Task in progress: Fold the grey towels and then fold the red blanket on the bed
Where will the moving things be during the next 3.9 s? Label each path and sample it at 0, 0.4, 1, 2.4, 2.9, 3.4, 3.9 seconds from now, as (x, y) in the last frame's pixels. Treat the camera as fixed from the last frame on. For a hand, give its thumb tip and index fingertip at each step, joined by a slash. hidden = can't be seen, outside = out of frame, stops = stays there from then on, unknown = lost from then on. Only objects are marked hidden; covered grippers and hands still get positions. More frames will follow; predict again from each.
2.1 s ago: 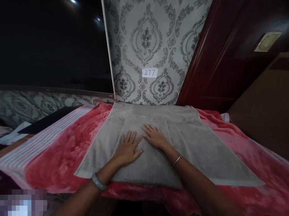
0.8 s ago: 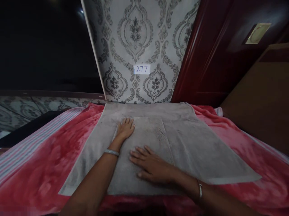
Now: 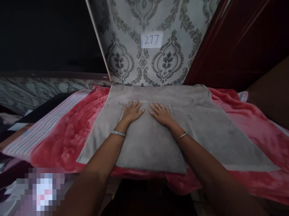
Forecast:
left hand: (144, 110)/(142, 104) (136, 116)/(135, 108) (133, 140)/(134, 128) (131, 157)/(129, 162) (127, 162)/(126, 165) (103, 160)/(104, 160) (153, 150)/(150, 132)
right hand: (150, 112)/(150, 105) (151, 112)/(150, 106) (147, 171)/(139, 152) (149, 170)/(145, 149) (161, 166)/(149, 155) (157, 172)/(149, 161) (145, 124)/(140, 116)

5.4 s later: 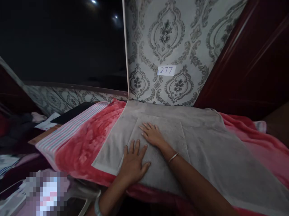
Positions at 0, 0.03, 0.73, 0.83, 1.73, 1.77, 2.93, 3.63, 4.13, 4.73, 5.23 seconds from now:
left hand: (148, 163)/(146, 146) (148, 164)/(146, 146) (145, 172)/(149, 154) (143, 174)/(149, 157) (149, 150)/(153, 137) (152, 146)/(155, 134) (165, 129)/(167, 122) (164, 129)/(166, 123) (166, 128)/(167, 123) (156, 115)/(162, 119) (158, 120)/(162, 121)
right hand: (142, 133)/(140, 127) (142, 133)/(140, 127) (137, 125)/(138, 120) (136, 125)/(137, 120) (154, 190)/(147, 172) (156, 185)/(149, 167) (169, 130)/(168, 120) (168, 151)/(165, 138) (177, 188)/(168, 167) (154, 139)/(153, 129) (155, 198)/(146, 175)

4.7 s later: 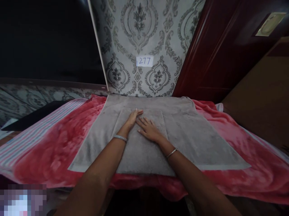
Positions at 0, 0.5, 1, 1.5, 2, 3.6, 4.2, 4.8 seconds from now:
left hand: (137, 108)/(144, 111) (140, 112)/(144, 113) (141, 123)/(142, 118) (138, 117)/(136, 113) (133, 117)/(134, 112) (133, 127)/(136, 123) (115, 146)/(113, 137) (118, 165)/(116, 163)
right hand: (137, 131)/(136, 122) (138, 185)/(129, 167) (138, 186)/(130, 168) (146, 117)/(148, 111) (145, 119)/(146, 114) unknown

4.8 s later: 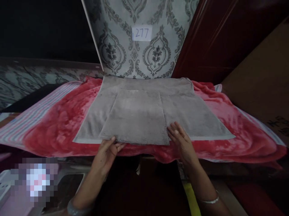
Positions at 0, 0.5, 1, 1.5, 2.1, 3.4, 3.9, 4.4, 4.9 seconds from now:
left hand: (116, 136)/(114, 135) (130, 132)/(129, 129) (134, 127)/(130, 121) (142, 146)/(148, 156) (136, 106)/(137, 100) (124, 97)/(120, 92) (133, 102)/(131, 96) (131, 103)/(128, 97) (126, 126)/(128, 116)
right hand: (174, 129)/(173, 121) (168, 125)/(168, 118) (165, 122)/(164, 114) (164, 124)/(162, 114) (126, 131)/(122, 118) (144, 97)/(146, 94) (144, 97)/(146, 94) (143, 101)/(144, 96) (150, 133)/(145, 123)

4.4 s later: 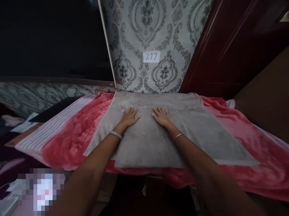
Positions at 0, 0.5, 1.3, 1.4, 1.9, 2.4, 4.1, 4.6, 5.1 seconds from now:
left hand: (140, 117)/(138, 111) (135, 142)/(137, 131) (122, 155)/(123, 151) (128, 158)/(128, 155) (148, 153)/(146, 147) (137, 155)/(133, 147) (126, 117)/(124, 116) (126, 120)/(124, 117) (138, 113)/(137, 106)
right hand: (152, 115)/(153, 110) (160, 150)/(155, 138) (180, 152)/(182, 138) (184, 152)/(185, 139) (186, 152)/(179, 147) (184, 146)/(181, 138) (178, 124)/(175, 126) (177, 123)/(174, 122) (168, 111)/(169, 105)

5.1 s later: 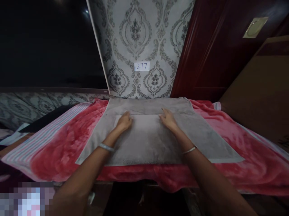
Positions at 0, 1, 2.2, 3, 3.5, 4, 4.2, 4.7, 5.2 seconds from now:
left hand: (132, 118)/(130, 112) (127, 121)/(123, 117) (131, 129)/(129, 121) (138, 157)/(137, 143) (141, 143)/(141, 133) (157, 152)/(156, 138) (139, 152)/(136, 139) (144, 121)/(142, 114) (140, 121)/(136, 117)
right hand: (159, 115)/(160, 109) (151, 121)/(153, 117) (160, 129)/(162, 122) (156, 152)/(155, 140) (172, 123)/(169, 116) (170, 121)/(166, 116) (169, 121)/(165, 117) (165, 110)/(165, 106) (166, 114)/(166, 112)

